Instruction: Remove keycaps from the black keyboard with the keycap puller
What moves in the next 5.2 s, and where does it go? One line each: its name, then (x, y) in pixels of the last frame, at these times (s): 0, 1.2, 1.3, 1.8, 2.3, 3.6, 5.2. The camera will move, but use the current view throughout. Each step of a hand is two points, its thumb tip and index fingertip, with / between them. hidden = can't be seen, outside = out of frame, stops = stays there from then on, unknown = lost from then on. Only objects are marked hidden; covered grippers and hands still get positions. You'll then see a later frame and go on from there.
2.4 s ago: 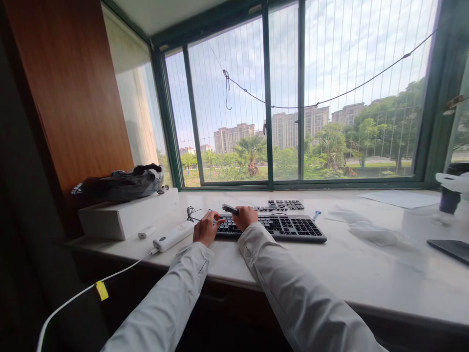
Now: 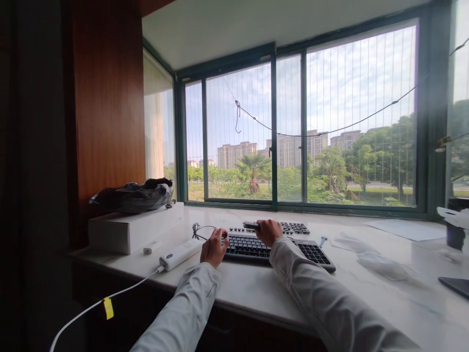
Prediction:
dark gray keycap puller: (253, 226) (272, 231) (272, 231) (273, 231) (273, 232) (274, 231) hidden
small black keycap: (224, 238) (239, 221) (241, 221) (243, 226) (243, 227) hidden hidden
left hand: (227, 237)/(227, 234) (243, 222)/(241, 221) (244, 223)/(243, 222) (247, 227)/(245, 226) (247, 227)/(245, 227) (244, 221)/(244, 222) (230, 249)/(231, 246)
right hand: (257, 226)/(259, 228) (280, 235)/(280, 237) stops

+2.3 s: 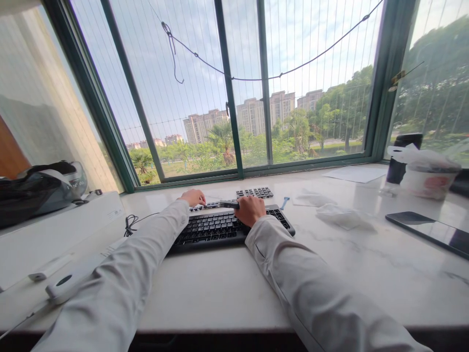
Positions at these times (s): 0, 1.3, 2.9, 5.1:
left hand: (206, 205)/(204, 204) (200, 199)/(202, 199) (170, 242)/(175, 236) (173, 241)/(176, 235)

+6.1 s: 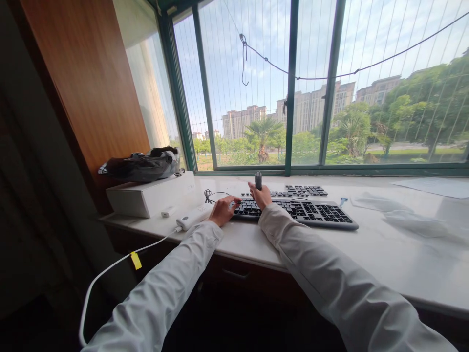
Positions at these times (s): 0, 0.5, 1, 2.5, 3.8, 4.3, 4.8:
dark gray keycap puller: (258, 182) (246, 197) (246, 198) (246, 196) (247, 194) (248, 192) (249, 188)
right hand: (248, 183)/(253, 194) (244, 199)/(244, 200) (241, 201)/(244, 203) (240, 200)/(244, 203) (247, 197)/(245, 198) (250, 195)/(248, 196) (250, 191)/(250, 190)

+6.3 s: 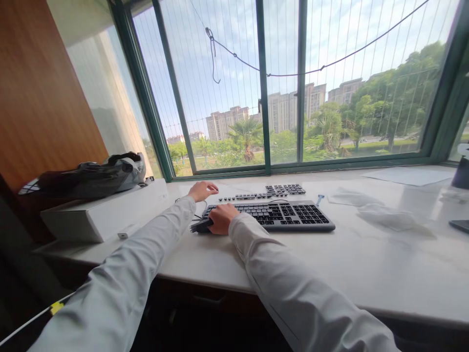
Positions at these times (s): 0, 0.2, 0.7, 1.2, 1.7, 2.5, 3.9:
dark gray keycap puller: (202, 225) (202, 226) (200, 228) (200, 228) (200, 228) (209, 209) (227, 192)
small black keycap: (215, 192) (223, 196) (231, 195) (231, 198) (232, 198) hidden hidden
left hand: (218, 193)/(217, 191) (224, 196)/(225, 194) (232, 195)/(232, 194) (233, 198)/(234, 196) (233, 197)/(234, 196) (214, 180)/(212, 184) (214, 221)/(216, 218)
right hand: (211, 226)/(215, 220) (209, 226)/(213, 222) (208, 227)/(211, 223) (206, 227)/(211, 223) (206, 227)/(211, 223) (215, 212)/(217, 212) (217, 192)/(222, 200)

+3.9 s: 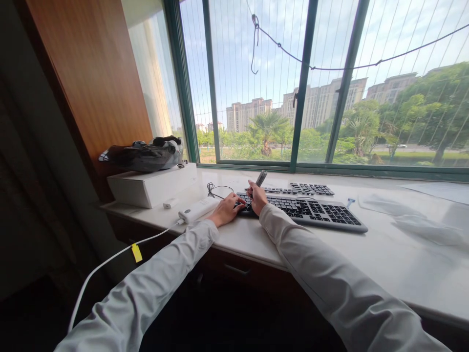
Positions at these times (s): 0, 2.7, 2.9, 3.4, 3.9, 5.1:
dark gray keycap puller: (259, 182) hidden (244, 193) (245, 190) (243, 192) (266, 194)
left hand: (244, 206)/(245, 204) (238, 199)/(240, 197) (234, 194)/(236, 192) (237, 196)/(238, 191) (238, 196)/(238, 193) (236, 197)/(236, 195)

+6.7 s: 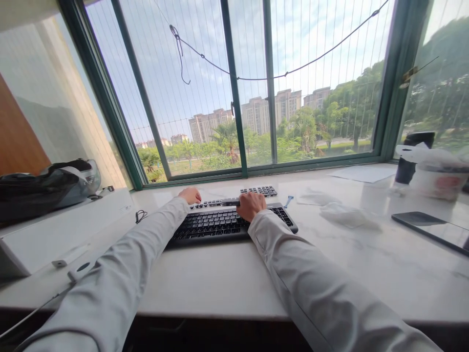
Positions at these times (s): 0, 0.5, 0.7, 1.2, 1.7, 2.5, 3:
left hand: (201, 203)/(201, 201) (203, 204)/(203, 202) (203, 204)/(202, 202) (202, 201)/(203, 201) (201, 199)/(202, 200) (169, 227)/(170, 226) (167, 235)/(167, 234)

